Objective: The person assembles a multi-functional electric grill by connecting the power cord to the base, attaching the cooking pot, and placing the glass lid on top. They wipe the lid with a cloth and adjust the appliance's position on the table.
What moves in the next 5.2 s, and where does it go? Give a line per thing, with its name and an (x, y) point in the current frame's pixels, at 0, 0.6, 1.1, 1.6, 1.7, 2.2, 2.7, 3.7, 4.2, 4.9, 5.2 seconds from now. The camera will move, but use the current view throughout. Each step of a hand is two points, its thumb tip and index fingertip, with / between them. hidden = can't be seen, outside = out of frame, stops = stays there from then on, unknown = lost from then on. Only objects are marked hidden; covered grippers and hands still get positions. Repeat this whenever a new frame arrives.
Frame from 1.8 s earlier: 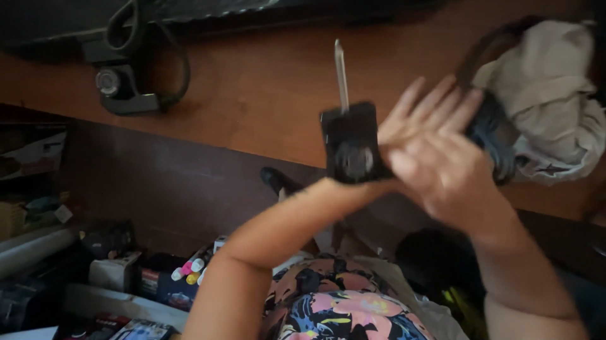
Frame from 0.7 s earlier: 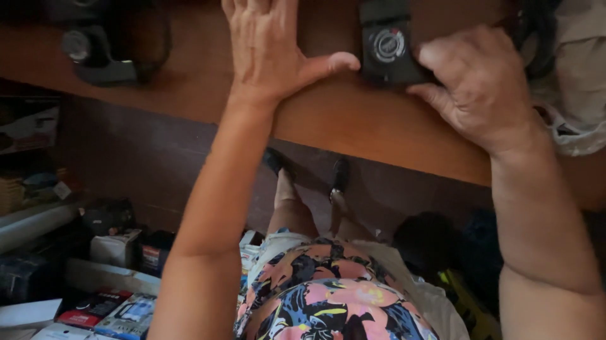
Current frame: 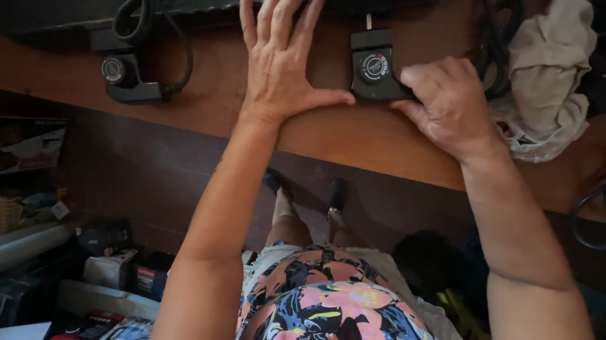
black temperature controller with probe and power cord: (375, 66) (375, 66) (379, 67) (378, 73) (377, 78) (377, 74) (376, 71) (377, 58) stops
left hand: (362, 98)/outside (372, 104)/(345, 9) (369, 108)/(353, 17) (367, 105)/(354, 22) (368, 102)/(352, 24) (369, 84)/(352, 17) (367, 79)/(350, 21) (364, 73)/(346, 18) (367, 80)/(344, 15) (369, 87)/(349, 14) (369, 86)/(348, 14)
right hand: (390, 104)/(403, 75) (388, 103)/(404, 74) (381, 111)/(399, 56) (375, 117)/(397, 41) (376, 116)/(398, 44) (375, 112)/(399, 44) (375, 108)/(397, 43) (376, 96)/(407, 34) (370, 92)/(406, 23) (375, 98)/(400, 20) (373, 96)/(399, 15)

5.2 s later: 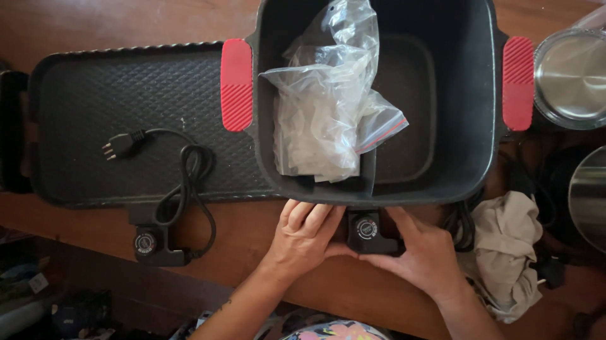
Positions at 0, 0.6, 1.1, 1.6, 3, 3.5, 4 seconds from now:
left hand: (362, 254)/(344, 204) (358, 249)/(304, 192) (360, 267)/(340, 214) (367, 215)/(370, 200) (351, 236)/(294, 172) (361, 250)/(291, 172) (360, 247)/(293, 174)
right hand: (365, 257)/(384, 199) (361, 257)/(415, 215) (344, 248)/(341, 241) (346, 255)/(413, 264) (372, 261)/(439, 169) (377, 263)/(441, 167) (377, 256)/(433, 167)

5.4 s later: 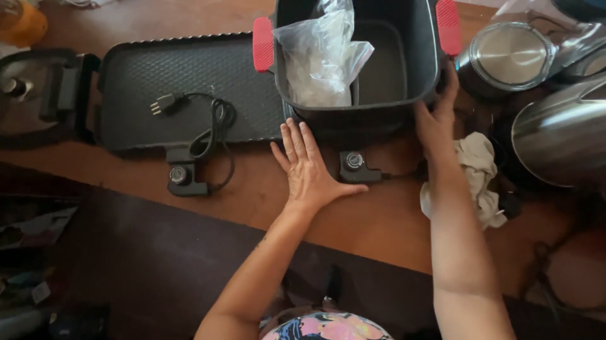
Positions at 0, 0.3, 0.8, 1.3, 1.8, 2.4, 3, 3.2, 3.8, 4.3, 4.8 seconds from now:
left hand: (365, 195)/(302, 123) (364, 194)/(301, 124) (362, 193)/(309, 135) (359, 161)/(355, 166) (359, 172)/(361, 172) (354, 175)/(359, 174) (354, 174)/(360, 175) (353, 172)/(359, 173) (351, 162)/(356, 167) (353, 153)/(353, 162) (362, 188)/(321, 145)
right hand: (411, 95)/(448, 60) (413, 96)/(436, 60) (410, 99)/(435, 65) (412, 99)/(438, 65) (415, 99)/(438, 69) stops

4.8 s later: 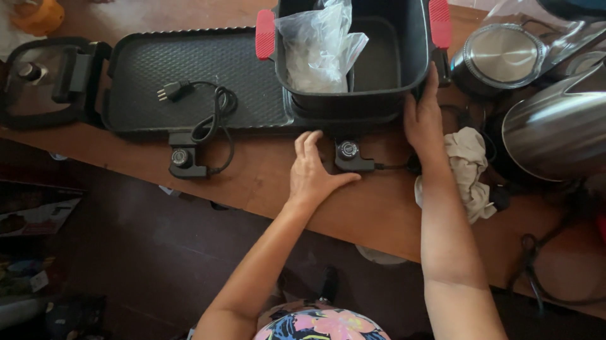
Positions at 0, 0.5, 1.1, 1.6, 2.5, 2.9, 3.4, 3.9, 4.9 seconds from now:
crumpled beige cloth: (466, 173) (466, 173) (466, 173) (466, 173) (466, 173) (466, 173) (466, 173) (451, 186) (383, 186)
left hand: (357, 176)/(319, 133) (359, 177)/(305, 119) (358, 182)/(308, 117) (337, 178)/(300, 125) (194, 187)/(169, 126) (195, 189)/(171, 122) (203, 185)/(179, 124) (203, 185)/(177, 124) (198, 182)/(171, 121)
right hand: (411, 95)/(434, 64) (411, 94)/(434, 63) (408, 94)/(433, 61) (407, 98)/(433, 71) (343, 177)/(359, 127) (336, 173)/(357, 131) (335, 174)/(362, 145) (425, 181)/(440, 165) (346, 181)/(338, 168)

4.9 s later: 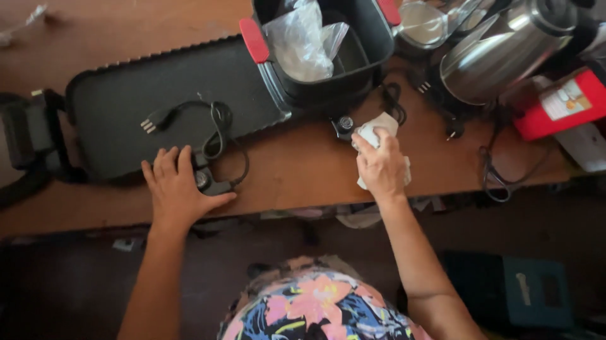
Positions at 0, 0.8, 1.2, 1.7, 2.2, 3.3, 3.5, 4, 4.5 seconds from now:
black temperature controller with probe and power cord: (345, 127) (345, 127) (345, 127) (347, 127) (349, 129) (352, 139) (351, 139) (350, 136) (348, 128)
crumpled beige cloth: (381, 146) (377, 135) (422, 132) (424, 138) stops
left hand: (230, 197)/(186, 146) (238, 193)/(191, 145) (241, 194)/(192, 143) (336, 147)/(323, 112) (321, 135)/(318, 115) (315, 114)/(326, 102) stops
right hand: (362, 148)/(353, 139) (358, 139)/(359, 139) (392, 135)/(394, 123) (333, 137)/(360, 118) (333, 138)/(360, 121) (335, 146)/(361, 128) (334, 146)/(361, 129) (333, 144)/(359, 125) (329, 134)/(356, 117)

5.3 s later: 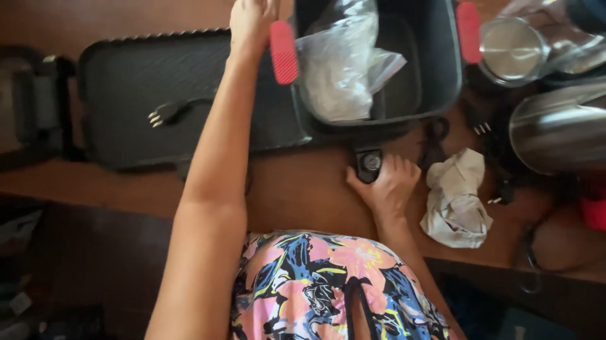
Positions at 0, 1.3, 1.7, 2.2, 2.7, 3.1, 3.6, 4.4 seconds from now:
left hand: outside/(271, 8) (281, 21)/(280, 27) (290, 27)/(285, 26) (285, 20)/(286, 28) (290, 25)/(286, 30) stops

